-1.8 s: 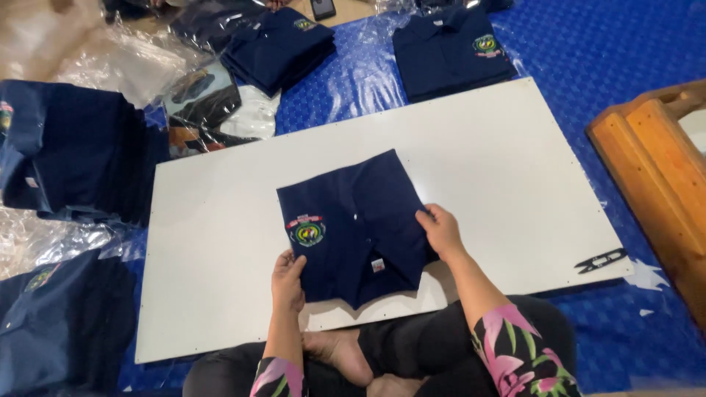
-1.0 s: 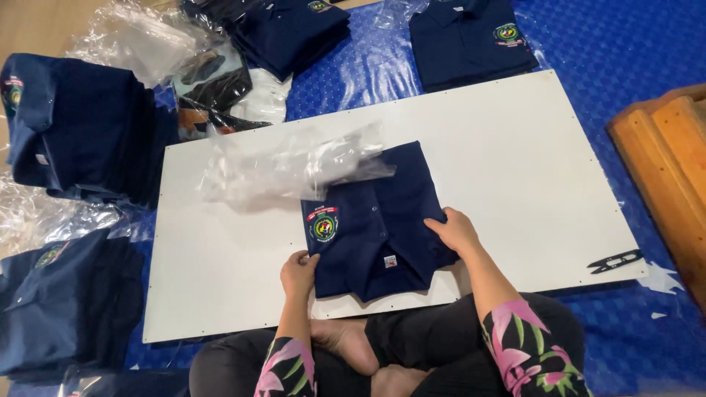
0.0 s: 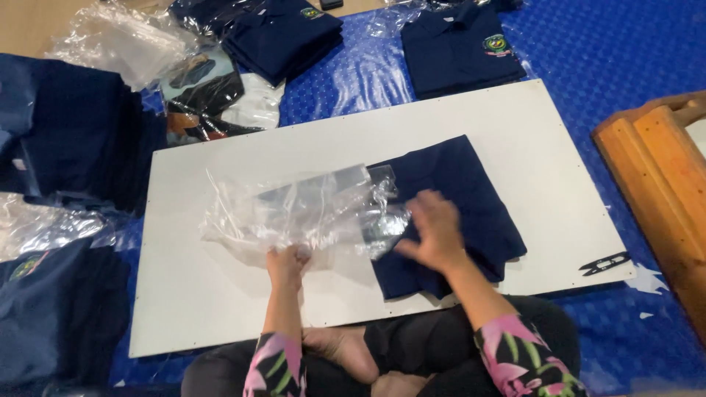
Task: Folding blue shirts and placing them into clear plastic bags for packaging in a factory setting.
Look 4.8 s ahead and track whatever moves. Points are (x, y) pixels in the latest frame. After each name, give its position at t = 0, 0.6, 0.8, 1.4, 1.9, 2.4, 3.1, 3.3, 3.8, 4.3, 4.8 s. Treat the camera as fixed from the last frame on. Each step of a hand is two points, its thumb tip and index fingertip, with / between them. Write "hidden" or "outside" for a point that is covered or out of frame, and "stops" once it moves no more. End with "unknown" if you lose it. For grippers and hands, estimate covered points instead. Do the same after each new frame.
folded stack of clear plastic bags: (314, 201) (317, 281) (332, 297) (337, 256) (303, 265) (281, 259) (271, 249) (260, 243) (220, 254) (208, 268) (215, 263)
large translucent plastic bag: (259, 223) (254, 271) (259, 273) (98, 392) outside outside stops
single clear plastic bag: hidden hidden hidden hidden hidden (314, 247) (306, 246) (300, 242) (288, 253) (301, 253) (279, 270)
left hand: (296, 245)/(276, 247) (230, 287)/(247, 289) (233, 287)/(237, 289) (122, 383)/(106, 388) outside (285, 291)/(266, 279) (309, 301)/(285, 273) (283, 289)/(272, 275) (227, 295)/(230, 310) (246, 287)/(208, 297) (288, 283)/(288, 279)
right hand: (400, 247)/(410, 209) (382, 275)/(374, 268) (385, 285)/(388, 285) (368, 282)/(373, 254) (329, 272)/(341, 262) (287, 341)/(275, 309) (316, 309)/(308, 277) (317, 301)/(314, 277) (315, 303)/(314, 284) (357, 260)/(353, 258) (329, 292)/(327, 290)

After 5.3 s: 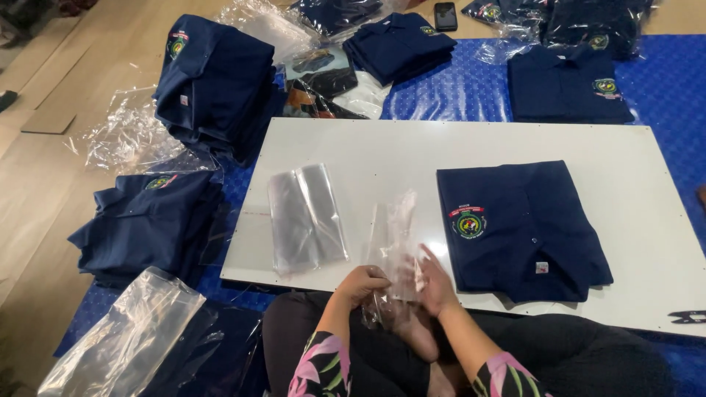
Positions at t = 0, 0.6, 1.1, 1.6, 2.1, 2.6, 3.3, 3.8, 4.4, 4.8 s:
single clear plastic bag: (394, 254) (417, 230) (467, 233) (521, 239) (501, 241) (365, 239) (415, 270) (426, 260) (363, 204) (317, 213)
left hand: (394, 284)/(390, 279) (347, 250)/(335, 240) (427, 265)/(422, 263) (475, 284)/(468, 288) (458, 270)/(433, 255) (329, 241)/(321, 233) (404, 272)/(410, 262) (299, 244)/(278, 244) (284, 239)/(279, 244) (289, 224)/(283, 237)
right hand: (426, 257)/(419, 246) (491, 247)/(489, 244) (532, 235)/(562, 222) (577, 219)/(565, 225) (554, 222)/(548, 213) (547, 230)/(557, 218) (436, 283)/(427, 272) (447, 270)/(447, 252) (374, 207)/(377, 195) (333, 221)/(351, 198)

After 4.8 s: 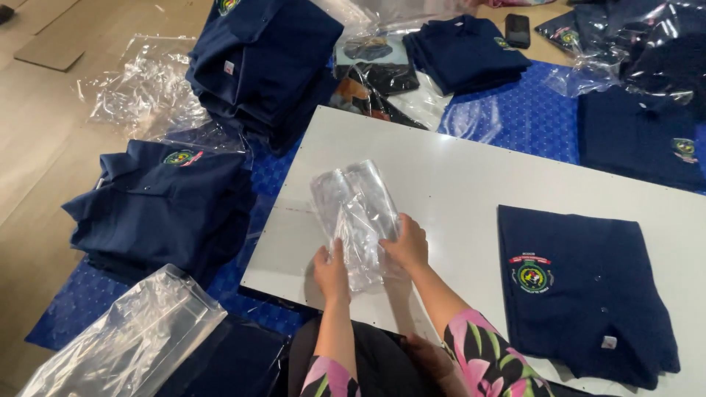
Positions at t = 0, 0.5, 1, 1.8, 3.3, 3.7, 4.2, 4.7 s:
folded stack of clear plastic bags: (355, 224) (419, 243) (437, 248) (424, 257) (295, 345) outside outside outside
large translucent plastic bag: (132, 336) (132, 336) (132, 336) (132, 336) (90, 386) outside outside outside
single clear plastic bag: (366, 229) (441, 224) (460, 242) hidden hidden hidden hidden hidden
single clear plastic bag: (285, 240) (285, 240) (329, 235) hidden hidden hidden hidden hidden
left hand: (340, 240)/(324, 250) (353, 246)/(337, 245) (358, 254)/(320, 245) (397, 259)/(375, 252) (180, 347)/(166, 328) outside outside outside
right hand: (382, 240)/(402, 216) (437, 258)/(449, 252) (465, 299)/(449, 273) (449, 270)/(472, 249) (319, 367)/(301, 319) outside outside/(252, 371) outside

